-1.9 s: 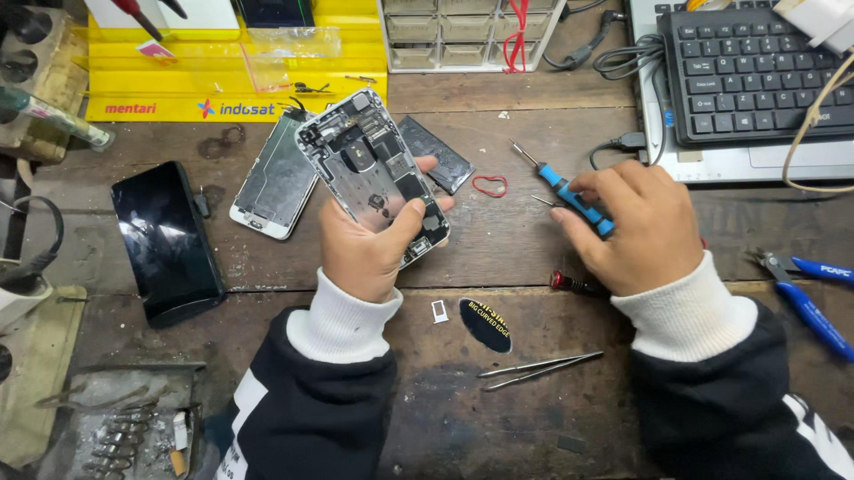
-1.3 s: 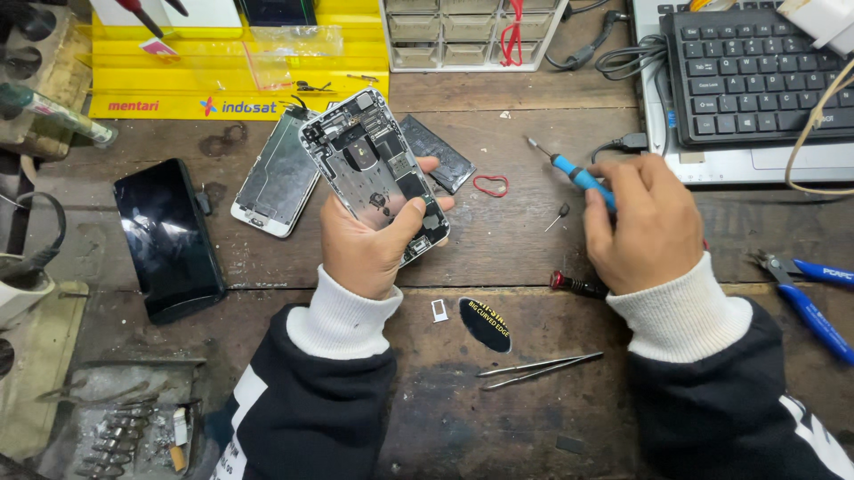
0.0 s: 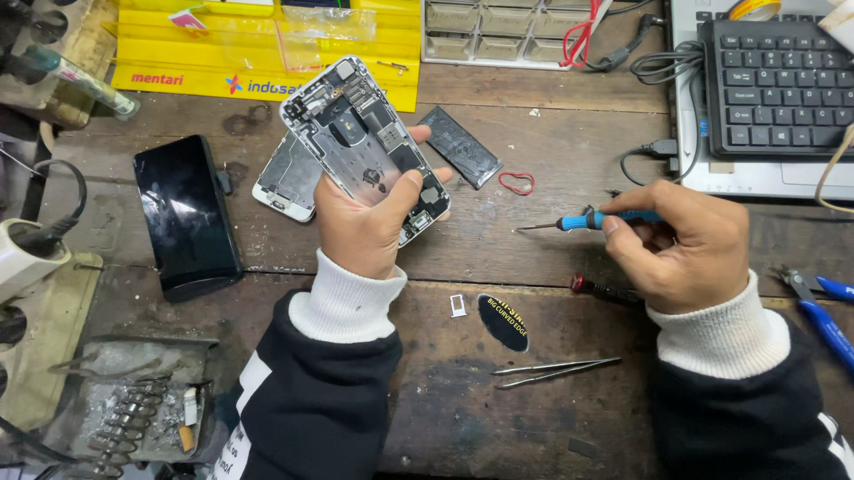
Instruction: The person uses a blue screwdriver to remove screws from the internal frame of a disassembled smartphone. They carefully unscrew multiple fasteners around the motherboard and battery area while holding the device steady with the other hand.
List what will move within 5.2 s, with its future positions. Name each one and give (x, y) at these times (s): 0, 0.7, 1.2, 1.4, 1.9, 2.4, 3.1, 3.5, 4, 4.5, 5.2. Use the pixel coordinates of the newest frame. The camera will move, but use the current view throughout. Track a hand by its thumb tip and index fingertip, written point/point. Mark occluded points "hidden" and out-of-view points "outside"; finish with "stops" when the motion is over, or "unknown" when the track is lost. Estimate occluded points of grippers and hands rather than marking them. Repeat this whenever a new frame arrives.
opened silver smartphone chassis: (364, 151) (391, 161) (395, 164) (396, 163) (420, 178) (461, 207) (459, 208) (456, 206) (461, 207) (460, 208) (430, 179)
blue screwdriver: (603, 220) (603, 215) (603, 217) (603, 217) (624, 203) (625, 210) (624, 211) (626, 212) (625, 213) (622, 211) (596, 242)
left hand: (420, 171)/(397, 128) (445, 185)/(421, 133) (445, 188)/(427, 138) (448, 189)/(427, 133) (467, 209)/(470, 167) (491, 253)/(519, 193) (492, 254)/(512, 186) (492, 253)/(511, 179) (496, 251)/(514, 181) (495, 253)/(510, 180) (470, 212)/(485, 181)
right hand: (612, 218)/(608, 213) (619, 211)/(620, 206) (620, 218)/(627, 207) (621, 218)/(628, 207) (638, 209)/(656, 195) (633, 210)/(637, 219) (640, 207)/(635, 223) (641, 209)/(638, 224) (643, 208)/(634, 225) (633, 212)/(633, 219) (606, 245)/(612, 238)

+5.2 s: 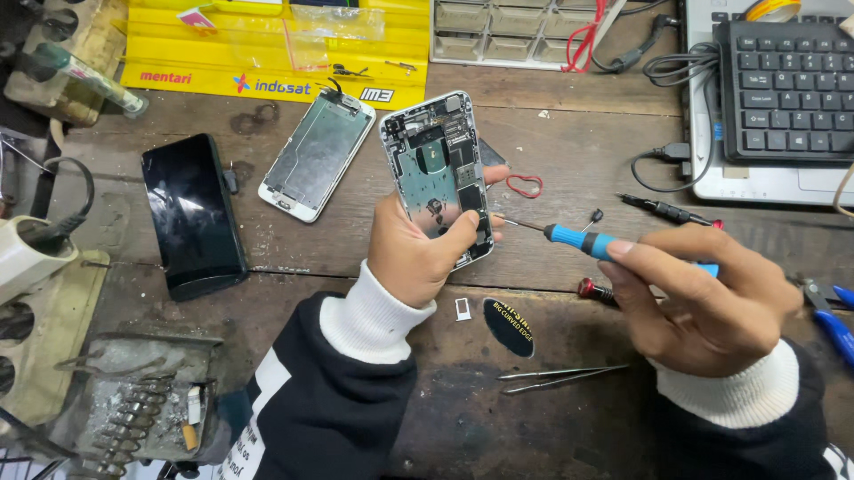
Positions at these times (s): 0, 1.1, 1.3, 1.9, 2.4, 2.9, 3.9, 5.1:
opened silver smartphone chassis: (436, 180) (448, 183) (454, 180) (446, 179) (447, 179) (446, 179) (447, 178) (455, 182)
blue screwdriver: (604, 247) (586, 249) (581, 255) (571, 250) stops
left hand: (476, 215)/(492, 183) (483, 221)/(508, 187) (479, 220)/(511, 188) (473, 212)/(496, 181) (474, 212)/(498, 177) (473, 211)/(496, 180) (473, 212)/(499, 178) (479, 218)/(502, 185)
right hand: (615, 250)/(621, 243) (601, 258)/(592, 251) (590, 263)/(582, 255) (580, 264)/(593, 241) (582, 259)/(588, 241) (570, 260)/(577, 238) (567, 262)/(575, 240) (573, 257)/(581, 242)

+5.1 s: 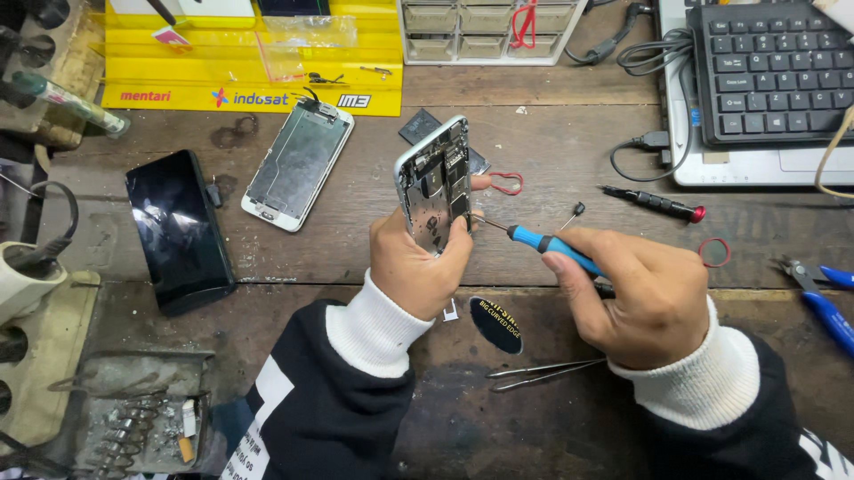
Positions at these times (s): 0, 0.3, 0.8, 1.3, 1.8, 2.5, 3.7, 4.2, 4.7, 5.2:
opened silver smartphone chassis: (434, 185) (433, 186) (437, 186) (423, 181) (421, 186) (405, 188) (451, 206) (450, 207) (364, 168) (378, 172)
blue screwdriver: (552, 247) (552, 246) (554, 249) (566, 242) (572, 241) (562, 271) (599, 221) (591, 225) (566, 247) (552, 252)
left hand: (460, 219)/(480, 186) (460, 218)/(482, 186) (464, 219)/(486, 187) (463, 210)/(479, 183) (464, 218)/(471, 181) (453, 208)/(435, 146) (486, 242)/(501, 188) (492, 240)/(505, 192) (417, 189)/(394, 139) (429, 197)/(416, 142)
right hand: (554, 253)/(561, 238) (549, 251)/(557, 230) (560, 254)/(566, 233) (570, 244)/(580, 239) (577, 242)/(589, 235) (567, 274)/(575, 265) (600, 220)/(616, 220) (595, 229)/(607, 219) (565, 248)/(566, 244) (552, 256)/(554, 252)

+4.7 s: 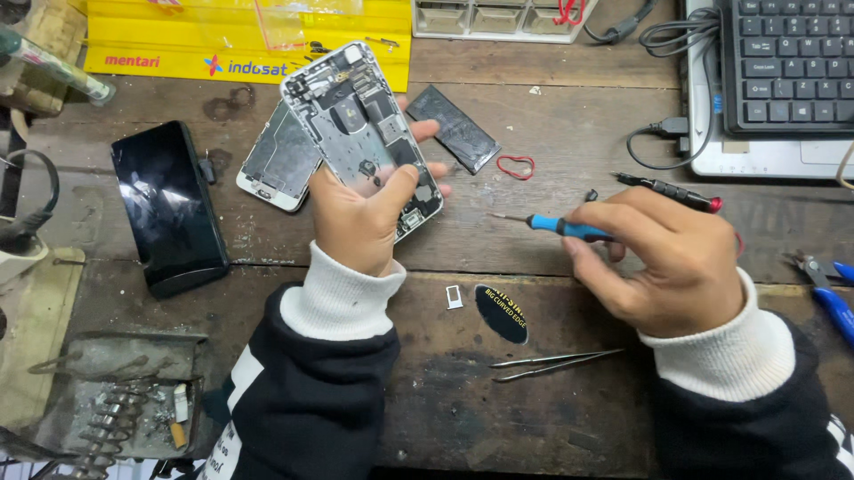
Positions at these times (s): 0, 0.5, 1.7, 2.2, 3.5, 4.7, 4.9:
opened silver smartphone chassis: (363, 140) (378, 145) (444, 187) (446, 187) (433, 169) (448, 167) (447, 166)
blue screwdriver: (574, 229) (559, 235) (587, 204) (588, 202) (567, 233) (559, 235) (560, 236)
left hand: (419, 164)/(396, 110) (431, 174)/(418, 115) (481, 226)/(495, 176) (481, 227)/(490, 176) (472, 218)/(470, 132) (466, 224)/(487, 153) (466, 222)/(486, 152)
right hand: (572, 231)/(574, 226) (558, 239)/(561, 234) (589, 207)/(601, 203) (590, 204)/(602, 197) (576, 234)/(589, 224) (569, 242)/(581, 216) (578, 244)/(582, 224)

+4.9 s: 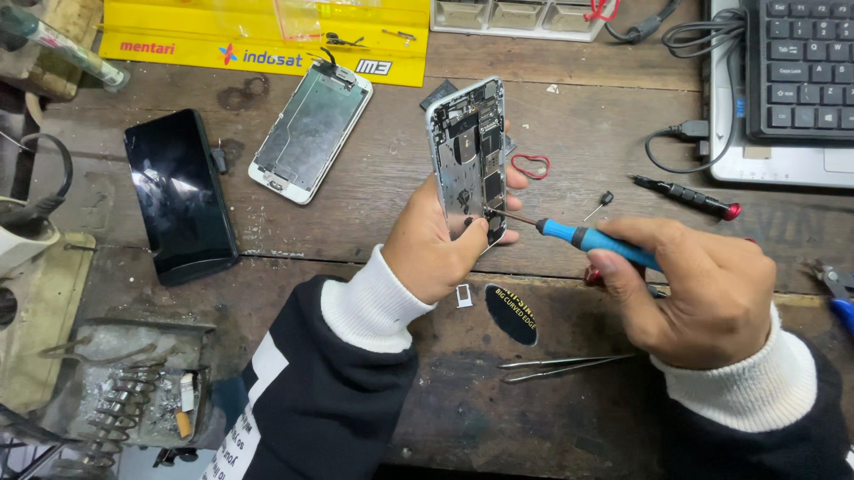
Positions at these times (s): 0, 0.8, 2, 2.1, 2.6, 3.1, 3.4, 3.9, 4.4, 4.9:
opened silver smartphone chassis: (468, 164) (470, 164) (476, 166) (476, 165) (476, 165) (474, 166) (478, 167) (469, 170) (470, 178) (463, 183)
blue screwdriver: (583, 239) (585, 236) (588, 241) (586, 240) (587, 240) (587, 240) (588, 243) (588, 240) (613, 236) (652, 211)
left hand: (485, 221)/(509, 151) (487, 224)/(515, 176) (491, 219)/(516, 176) (490, 219)/(518, 186) (491, 220)/(517, 185) (493, 218)/(514, 184) (495, 221)/(516, 188) (491, 215)/(513, 183) (496, 215)/(516, 172) (483, 225)/(511, 143)
right hand: (602, 248)/(606, 227) (595, 246)/(606, 215) (591, 253)/(599, 216) (592, 246)/(602, 235) (587, 250)/(598, 231) (582, 255)/(598, 221) (592, 248)/(602, 234) (589, 255)/(601, 221) (612, 235)/(625, 228) (648, 220)/(668, 195)

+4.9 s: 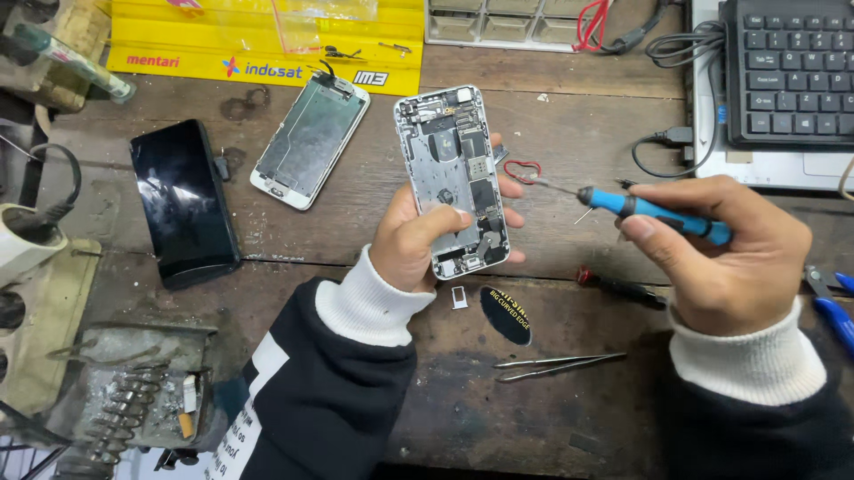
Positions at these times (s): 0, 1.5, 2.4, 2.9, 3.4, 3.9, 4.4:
opened silver smartphone chassis: (452, 181) (473, 198) (459, 187) (472, 188) (515, 219) (467, 186) (455, 178)
blue screwdriver: (631, 207) (614, 208) (642, 188) (623, 243) (543, 316) (643, 201) (634, 190)
left hand: (471, 221)/(498, 144) (487, 232)/(529, 187) (477, 227)/(512, 170) (477, 225)/(530, 177) (514, 239)/(558, 221) (473, 209)/(523, 173) (460, 200)/(512, 175)
right hand: (627, 215)/(646, 192) (613, 214)/(625, 197) (637, 191)/(652, 177) (585, 263)/(601, 234) (537, 304)/(525, 278) (607, 212)/(615, 205) (635, 211)/(651, 186)

